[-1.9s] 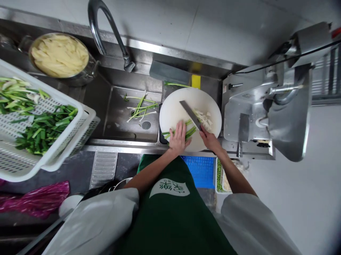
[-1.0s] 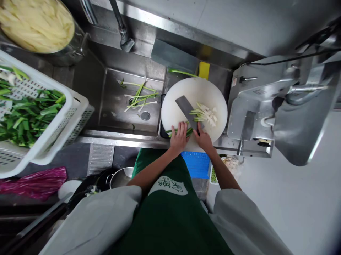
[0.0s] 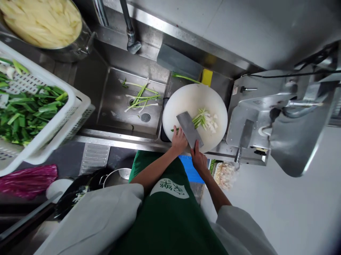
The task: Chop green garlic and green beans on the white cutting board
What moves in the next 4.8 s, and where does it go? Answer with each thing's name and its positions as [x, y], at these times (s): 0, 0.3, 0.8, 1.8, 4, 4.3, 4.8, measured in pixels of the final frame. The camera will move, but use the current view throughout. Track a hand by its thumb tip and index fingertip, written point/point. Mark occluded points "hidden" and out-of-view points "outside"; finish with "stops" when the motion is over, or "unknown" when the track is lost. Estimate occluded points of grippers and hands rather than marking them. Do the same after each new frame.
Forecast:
black-handled cleaver: [190, 131] [189, 118] [183, 126] hidden [181, 118] [177, 136] [175, 124]
bunch of green garlic pieces: [199, 120] [197, 121] [197, 120] [192, 125] [191, 124] [194, 121] [195, 121]
left hand: [187, 137]/[188, 128] [189, 135]/[188, 124] [188, 138]/[186, 129] [188, 137]/[183, 124] [186, 139]/[178, 126] [182, 142]/[183, 137] [182, 140]/[179, 130]
right hand: [191, 149]/[198, 141] [192, 137]/[199, 128] [190, 143]/[195, 133] unknown

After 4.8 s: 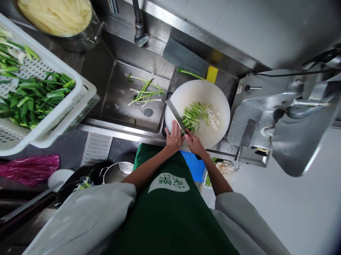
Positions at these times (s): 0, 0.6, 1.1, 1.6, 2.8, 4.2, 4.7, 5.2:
black-handled cleaver: [178, 119] [226, 123] [223, 127] [220, 129] [219, 130] [210, 129] outside [77, 68]
bunch of green garlic pieces: [197, 117] [202, 116] [199, 116] [199, 117] [199, 117] [209, 110] outside outside
left hand: [183, 135]/[181, 125] [202, 117]/[198, 105] [200, 116]/[201, 112] [204, 122]/[202, 122] [204, 122]/[204, 123] [217, 127]/[219, 118] outside outside
right hand: [186, 135]/[185, 131] [223, 139]/[222, 135] [225, 141]/[223, 147] [221, 142]/[219, 147] [220, 143]/[219, 148] [196, 142]/[195, 148] outside/[20, 100] [78, 96]/[100, 109]

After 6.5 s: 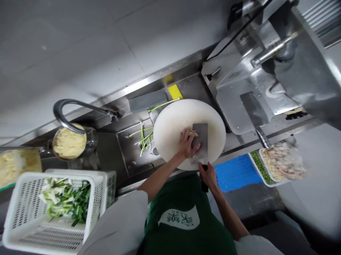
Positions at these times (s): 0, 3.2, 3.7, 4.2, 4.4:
black-handled cleaver: [201, 147] hidden [184, 140] stops
bunch of whole green garlic stalks: [145, 139] [132, 140] [115, 161] [111, 179] [115, 183]
left hand: [200, 144]/[195, 131] [136, 136]/[135, 140] [113, 155]/[118, 152] [108, 174]/[113, 176] [114, 171]/[117, 175]

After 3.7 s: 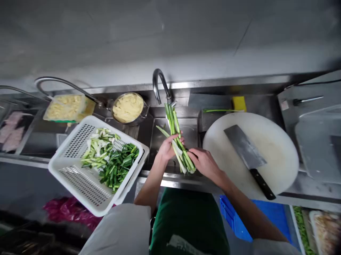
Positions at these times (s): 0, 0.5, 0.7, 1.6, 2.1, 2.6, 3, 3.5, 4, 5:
bunch of whole green garlic stalks: [177, 141] [180, 149] [179, 154] [184, 161] [174, 158] [174, 161] [170, 175] outside outside outside
single green garlic stalk: [223, 110] [223, 110] [223, 110] [223, 110] [223, 108] [222, 111] [180, 151] outside outside outside
left hand: [181, 134]/[183, 134] [194, 149]/[186, 154] [193, 150]/[187, 155] [200, 167]/[191, 159] [190, 158]/[182, 155] [184, 156]/[178, 154] [184, 180]/[175, 177] outside outside outside
right hand: [188, 152]/[186, 155] [194, 157]/[193, 162] [205, 162]/[200, 160] [201, 171]/[201, 172] [227, 108]/[225, 108] [229, 104]/[237, 109] [182, 182]/[187, 180] outside outside outside

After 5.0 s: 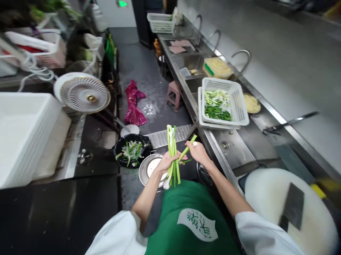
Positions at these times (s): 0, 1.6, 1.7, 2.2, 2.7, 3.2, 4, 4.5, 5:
bunch of whole green garlic stalks: [172, 157] [312, 165] [316, 166] [324, 167] [316, 168] [319, 164] [284, 151] [300, 154] [279, 147]
left hand: [182, 155]/[180, 155] [325, 169]/[313, 171] [330, 171]/[317, 175] [312, 137]/[297, 147] [308, 162]/[304, 162] [329, 166]/[319, 162] [300, 151]/[284, 155] [311, 165]/[300, 161] [296, 148]/[281, 149]
right hand: [187, 141]/[188, 148] outside outside/[329, 165] outside/[332, 167] outside/[329, 171] [339, 164]/[321, 163] [329, 162]/[312, 167] [324, 147]/[314, 152] [334, 158]/[322, 163]

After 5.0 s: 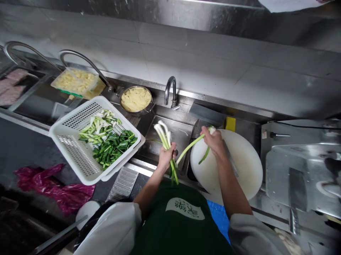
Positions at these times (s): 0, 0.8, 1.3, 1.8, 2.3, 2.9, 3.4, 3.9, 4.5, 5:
black-handled cleaver: [231, 160] [231, 160] [231, 160] [231, 160] [231, 160] [253, 172] [260, 179] [264, 175] [260, 176] [267, 175]
bunch of whole green garlic stalks: [169, 151] [178, 154] [136, 193] [137, 178] [169, 161] [185, 172] [222, 163] [220, 163] [218, 164] [221, 165]
left hand: [178, 142]/[175, 146] [182, 151]/[183, 150] [142, 188]/[143, 191] [140, 176]/[142, 182] [175, 158]/[175, 156] [193, 172]/[195, 164] [229, 168]/[229, 158] [227, 160]/[224, 160] [229, 168]/[227, 167] [221, 158]/[219, 157]
right hand: [203, 126]/[203, 133] [187, 127]/[181, 132] [152, 141]/[154, 140] unknown

